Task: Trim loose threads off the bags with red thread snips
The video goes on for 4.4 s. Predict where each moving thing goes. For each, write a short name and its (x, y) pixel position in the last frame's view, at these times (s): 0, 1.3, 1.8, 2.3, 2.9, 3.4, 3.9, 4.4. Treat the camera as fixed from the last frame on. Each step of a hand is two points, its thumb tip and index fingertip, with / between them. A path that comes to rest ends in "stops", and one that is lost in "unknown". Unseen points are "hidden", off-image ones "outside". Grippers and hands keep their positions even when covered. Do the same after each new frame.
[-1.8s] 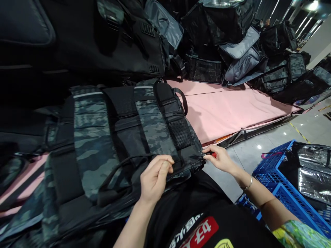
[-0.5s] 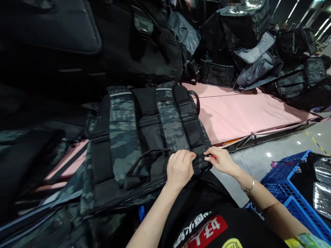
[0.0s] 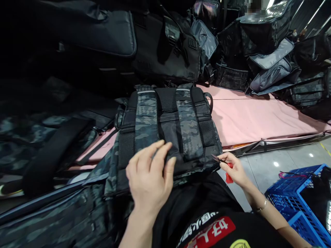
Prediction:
red thread snips: (223, 162) (212, 172) (212, 172) (210, 171) (212, 171) (213, 170) (214, 168) (184, 182)
left hand: (175, 161)/(176, 151) (196, 176)/(195, 168) (196, 176)/(196, 169) (196, 180)/(199, 183) (195, 177)/(193, 173) (196, 178)/(195, 174) (188, 199)/(190, 196) (181, 187)/(183, 184)
right hand: (219, 165)/(217, 161) (205, 176)/(206, 171) (206, 176)/(207, 172) (202, 170)/(205, 171) unknown

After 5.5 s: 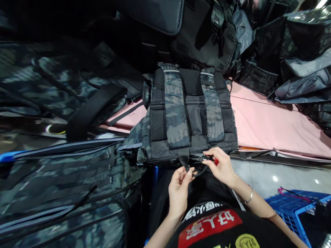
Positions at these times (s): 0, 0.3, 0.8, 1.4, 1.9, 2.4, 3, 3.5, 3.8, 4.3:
red thread snips: (209, 158) (208, 162) (207, 163) (230, 146) (223, 148) (224, 146) (223, 148) (225, 151) (224, 143) (225, 139)
camouflage backpack with camo straps: (190, 115) (190, 115) (191, 114) (187, 109) (185, 109) (184, 110) (185, 109) (193, 107) (192, 110) (191, 111)
left hand: (192, 171)/(188, 168) (191, 169)/(192, 165) (190, 171)/(192, 166) (162, 153)/(158, 152) (175, 153)/(171, 155) (214, 167)/(209, 170) (191, 159)/(190, 160) (169, 136)/(168, 119) (153, 126)/(147, 117) (153, 129)/(150, 131)
right hand: (204, 160)/(203, 156) (203, 164)/(202, 161) (207, 162)/(205, 161) (223, 145)/(226, 144) (217, 146)/(220, 146) (216, 145)/(219, 146) (217, 146)/(220, 146) (219, 150)/(220, 142) (218, 139)/(216, 138) (219, 136)/(220, 143)

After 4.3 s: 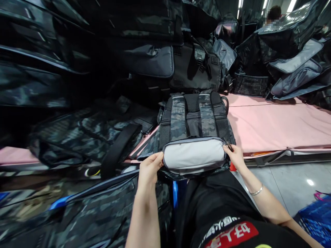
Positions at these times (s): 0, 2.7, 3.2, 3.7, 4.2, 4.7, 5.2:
red thread snips: (230, 148) (253, 156) (247, 159) (248, 159) (244, 159) (238, 164) (232, 161)
camouflage backpack with camo straps: (194, 131) (192, 135) (191, 137) stops
left hand: (166, 154)/(165, 156) (242, 166)/(242, 163) (237, 173)/(236, 171) (236, 172)/(232, 179) (232, 172)/(229, 181) (229, 172)/(224, 160) (213, 165)/(213, 163)
right hand: (224, 146)/(226, 153) (245, 147)/(243, 153) (241, 151)/(242, 158) (241, 150)/(244, 157) (235, 156)/(239, 158) (228, 164)/(233, 168) (231, 164)/(229, 157)

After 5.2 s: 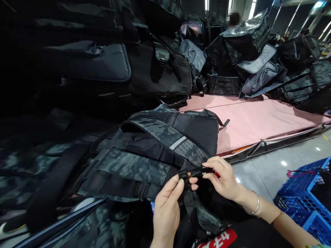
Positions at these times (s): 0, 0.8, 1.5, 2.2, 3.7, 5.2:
red thread snips: (206, 170) (199, 170) (201, 183) (211, 167) (212, 170) (224, 180)
left hand: (185, 180)/(187, 176) (189, 183)/(191, 176) (195, 185)/(196, 175) (196, 184)/(198, 175) (195, 174)/(195, 174) (200, 196)/(202, 196)
right hand: (206, 174)/(202, 167) (203, 170)/(199, 169) (203, 171)/(195, 175) (199, 171)/(204, 177) (215, 171)/(212, 170) (221, 186)/(218, 177)

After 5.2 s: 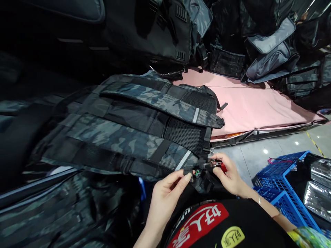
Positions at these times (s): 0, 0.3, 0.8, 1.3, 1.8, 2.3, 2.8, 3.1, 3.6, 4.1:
red thread snips: (217, 164) (204, 169) (203, 171) (204, 173) (201, 166) (201, 169) (200, 168) (198, 167) (199, 168) (218, 154)
left hand: (190, 177)/(191, 177) (192, 180)/(194, 176) (190, 180)/(192, 178) (192, 183)/(197, 185) (186, 180)/(188, 179) (177, 178)/(177, 178) (178, 177)/(177, 176) (180, 177)/(179, 176) (180, 178)/(181, 178) (162, 175)/(154, 171)
right hand: (213, 169)/(211, 161) (205, 174)/(202, 167) (203, 173)/(201, 169) (194, 178)/(193, 178) (199, 164)/(195, 169) (205, 170)/(199, 167) (201, 170)/(198, 166) (201, 169)/(197, 166) (202, 169)/(199, 169) (212, 156)/(210, 153)

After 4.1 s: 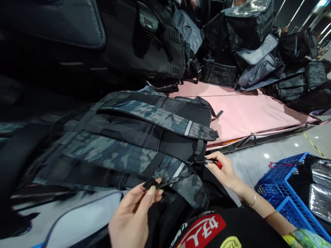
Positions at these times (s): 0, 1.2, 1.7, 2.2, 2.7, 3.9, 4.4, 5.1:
red thread snips: (213, 162) (220, 191) (217, 174) (213, 156) (159, 169) (156, 174) (155, 173) (127, 144)
backpack with black mesh padding and black straps: hidden (159, 150) (171, 149) (188, 145) (178, 149) (176, 147) (181, 148) (180, 149)
right hand: (208, 165)/(206, 162) (208, 186)/(210, 195) unknown

